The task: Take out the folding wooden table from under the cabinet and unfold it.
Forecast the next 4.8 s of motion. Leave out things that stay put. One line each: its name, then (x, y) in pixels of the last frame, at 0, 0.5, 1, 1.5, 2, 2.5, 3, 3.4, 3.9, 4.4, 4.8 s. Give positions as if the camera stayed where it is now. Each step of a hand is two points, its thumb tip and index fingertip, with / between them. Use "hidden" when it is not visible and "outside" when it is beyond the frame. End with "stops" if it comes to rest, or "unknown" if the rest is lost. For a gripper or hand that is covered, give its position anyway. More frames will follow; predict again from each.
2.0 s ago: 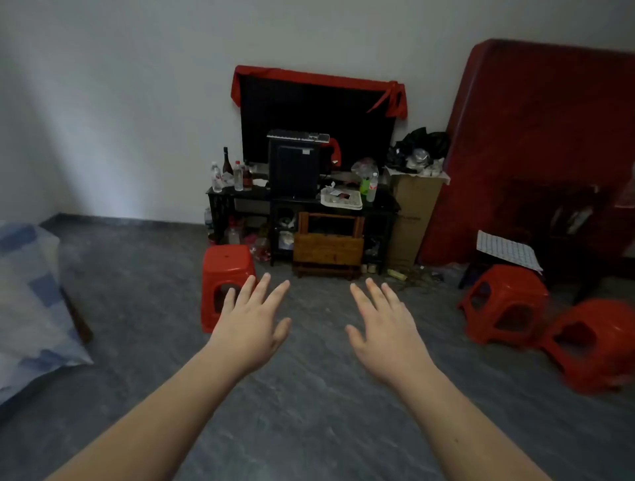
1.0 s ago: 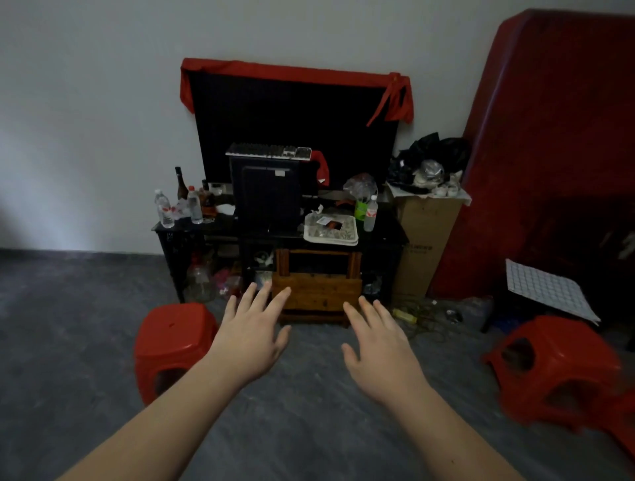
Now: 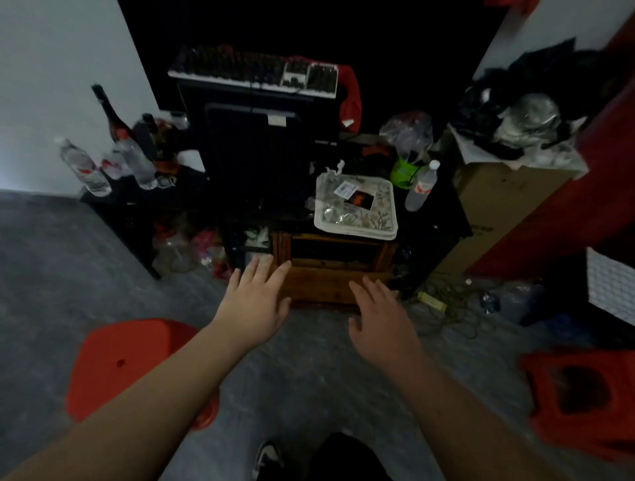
folding wooden table: (327, 276) (327, 276) (327, 276) (329, 285) (332, 316) (340, 380) outside outside outside outside outside
left hand: (290, 296)/(287, 258) (311, 252)/(310, 241) (304, 242)/(309, 243) (300, 253)/(306, 253) (295, 284)/(300, 285) (280, 342)/(294, 340) outside outside unknown
right hand: (350, 313)/(354, 276) (347, 259)/(349, 244) (353, 244)/(349, 241) (357, 258)/(353, 255) (358, 295)/(353, 290) (387, 383)/(378, 367) outside outside outside outside outside

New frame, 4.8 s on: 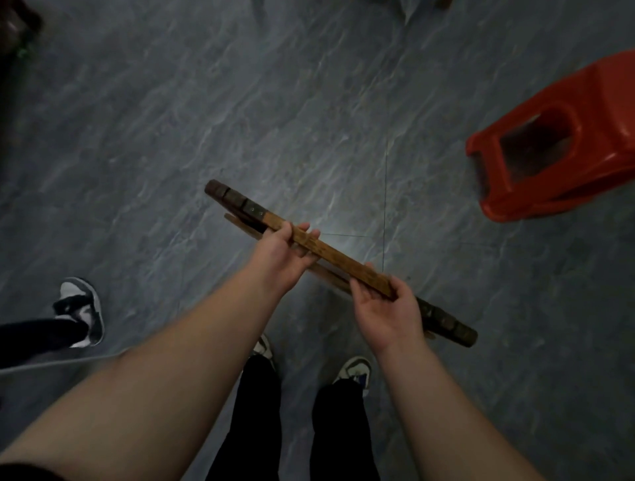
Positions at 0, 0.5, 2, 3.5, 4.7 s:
folding wooden table: (332, 268) (330, 259) (322, 232) (321, 259) (331, 324)
left hand: (287, 225)/(296, 227) (296, 222)/(302, 218) (325, 203)/(328, 181) (317, 339)/(316, 308) (331, 365)/(326, 342)
right hand: (381, 274)/(376, 270) (372, 273)/(353, 271) (328, 254)/(315, 254) (327, 343)/(324, 316) (336, 366)/(346, 340)

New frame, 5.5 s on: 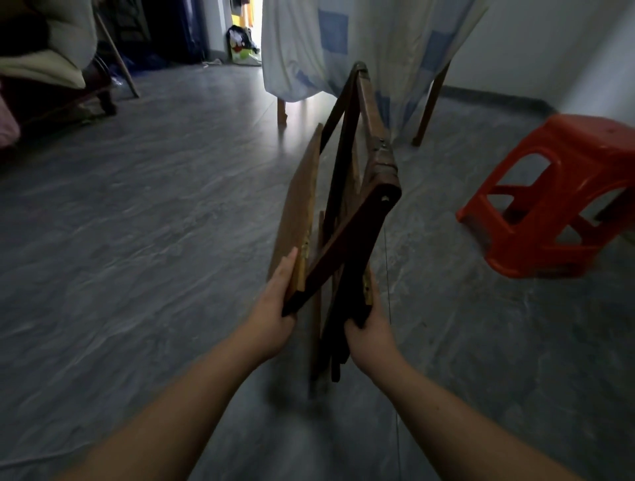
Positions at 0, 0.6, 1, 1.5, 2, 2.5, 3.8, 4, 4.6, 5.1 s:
folding wooden table: (342, 218) (306, 184) (257, 174) (344, 174) (431, 190) (464, 178) (486, 149) (482, 131) (475, 102) (484, 71)
left hand: (293, 308)/(297, 245) (237, 277)/(222, 221) (178, 291)/(166, 235) (260, 273)/(256, 220) (317, 261)/(347, 202) (332, 222)/(371, 165) (318, 182)/(365, 134) (305, 151)/(353, 103) (290, 103)/(325, 65) (289, 60)/(329, 22)
right hand: (347, 316)/(364, 266) (348, 288)/(353, 237) (339, 297)/(330, 240) (392, 297)/(391, 243) (413, 290)/(433, 245) (432, 281)/(462, 235) (536, 287)/(553, 225) (544, 277)/(553, 214) (590, 224)/(589, 166) (634, 194)/(617, 131)

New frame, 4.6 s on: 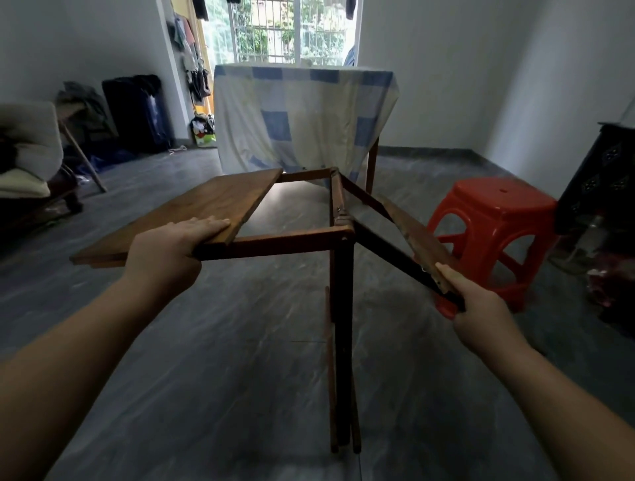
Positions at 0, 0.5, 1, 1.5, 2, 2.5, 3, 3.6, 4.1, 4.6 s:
folding wooden table: (341, 230) (340, 218) (340, 212) (329, 212) (331, 209) (331, 202) (351, 200) (353, 202) (364, 198) (400, 211)
left hand: (200, 248)/(224, 218) (194, 222)/(220, 193) (207, 230)/(233, 199) (181, 187)/(207, 173) (191, 198)/(218, 177) (202, 219)/(227, 192) (223, 189)/(251, 168) (229, 194)/(259, 173) (269, 192)/(299, 172) (350, 216)/(370, 198)
right hand: (449, 308)/(440, 262) (464, 287)/(445, 240) (450, 272)/(436, 231) (475, 252)/(437, 210) (465, 227)/(431, 186) (458, 230)/(428, 193) (448, 239)/(424, 200) (477, 214)/(427, 184) (486, 185)/(436, 170) (499, 210)/(450, 184)

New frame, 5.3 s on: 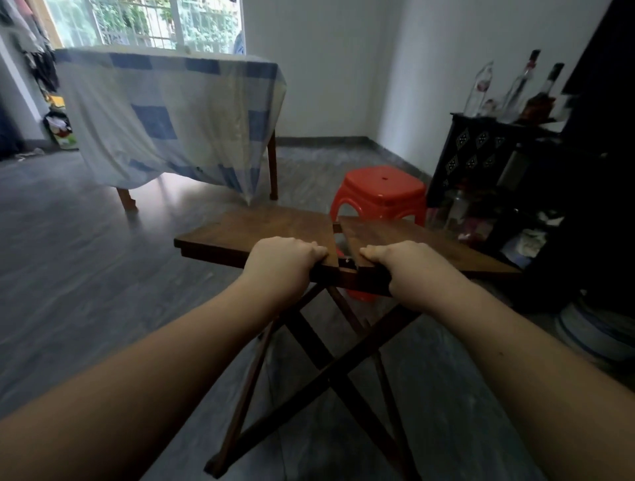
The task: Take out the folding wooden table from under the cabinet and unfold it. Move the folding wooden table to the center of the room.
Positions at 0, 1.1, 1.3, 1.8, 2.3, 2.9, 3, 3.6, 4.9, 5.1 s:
folding wooden table: (341, 243) (328, 300) (328, 326) (324, 340) (324, 340) (324, 334) (326, 332) (347, 335) (335, 350) (332, 353)
left hand: (308, 255)/(329, 241) (310, 397)/(327, 331) (291, 480)/(321, 398) outside/(317, 452) outside/(256, 413) outside/(202, 410) outside/(210, 409) outside/(242, 433) (467, 327)/(409, 331) (468, 334)/(411, 331)
right hand: (395, 273)/(358, 252) (363, 388)/(343, 326) (368, 479)/(340, 395) outside/(340, 446) outside/(408, 441) outside/(449, 425) outside/(454, 418) (495, 475)/(471, 392) (431, 294)/(387, 293) (432, 292)/(393, 295)

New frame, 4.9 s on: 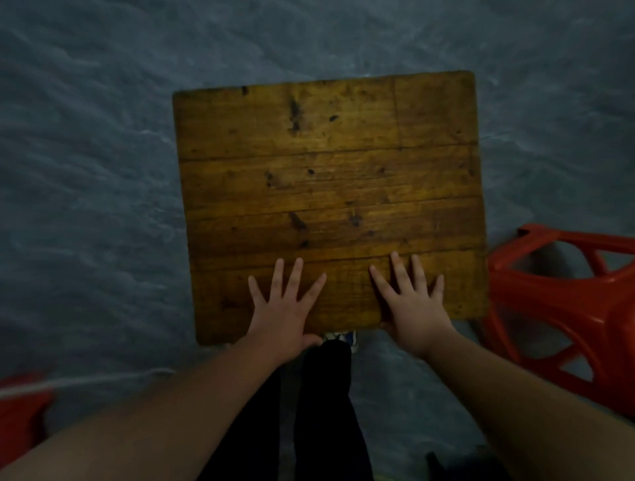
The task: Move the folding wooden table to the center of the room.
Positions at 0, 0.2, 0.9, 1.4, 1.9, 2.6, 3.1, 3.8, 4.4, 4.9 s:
folding wooden table: (334, 206) (333, 207) (330, 164) (310, 36) outside outside outside outside outside outside
left hand: (324, 336)/(321, 270) (323, 337)/(325, 274) (312, 287)/(320, 236) (295, 174)/(299, 126) (291, 103)/(295, 48) (314, 66)/(312, 10) (316, 61)/(315, 5) (312, 62)/(308, 6) (301, 45)/(286, 4) outside
right hand: (378, 319)/(376, 261) (386, 325)/(375, 270) (382, 276)/(369, 232) (369, 168)/(354, 120) (367, 91)/(349, 41) (387, 49)/outside (393, 39)/outside (381, 42)/outside (362, 36)/outside outside

